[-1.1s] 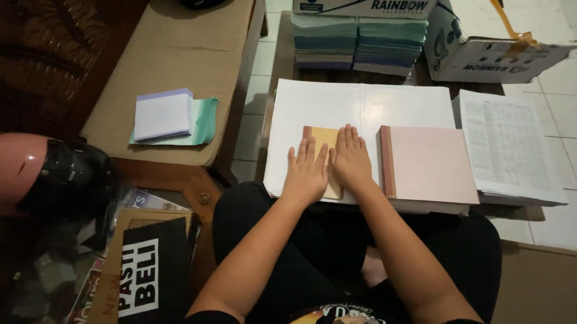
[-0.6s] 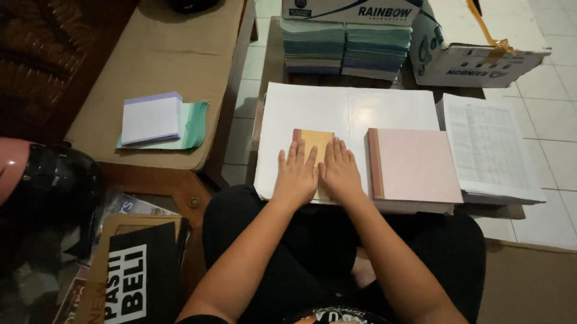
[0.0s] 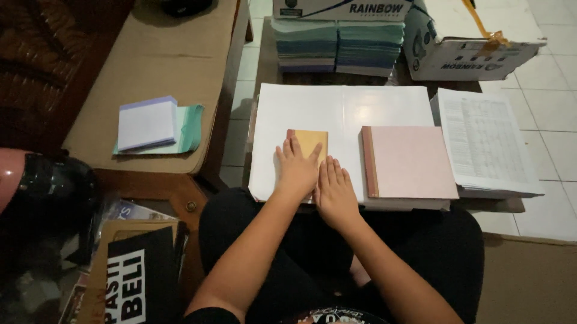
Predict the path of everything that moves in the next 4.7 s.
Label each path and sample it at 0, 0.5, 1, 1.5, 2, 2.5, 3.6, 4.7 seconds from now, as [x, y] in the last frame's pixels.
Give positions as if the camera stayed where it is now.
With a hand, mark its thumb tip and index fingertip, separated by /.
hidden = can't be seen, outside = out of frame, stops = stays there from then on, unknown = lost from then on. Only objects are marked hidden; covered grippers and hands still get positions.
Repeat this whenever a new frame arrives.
yellow folded paper with red-brown edge: [307, 166] [310, 166] [310, 167] [302, 168] [272, 169] [319, 158] [317, 161] [313, 164]
left hand: [320, 161]/[319, 145] [327, 141]/[331, 130] [328, 146]/[332, 134] [282, 155]/[266, 140] [262, 148]/[248, 124] [310, 163]/[299, 135] [318, 164]/[312, 143] [256, 148]/[250, 147]
right hand: [316, 186]/[323, 163] [315, 188]/[324, 164] [315, 187]/[324, 165] [311, 187]/[319, 165] [281, 188]/[291, 160] [329, 165]/[327, 155] [325, 174]/[332, 157] [335, 199]/[323, 182]

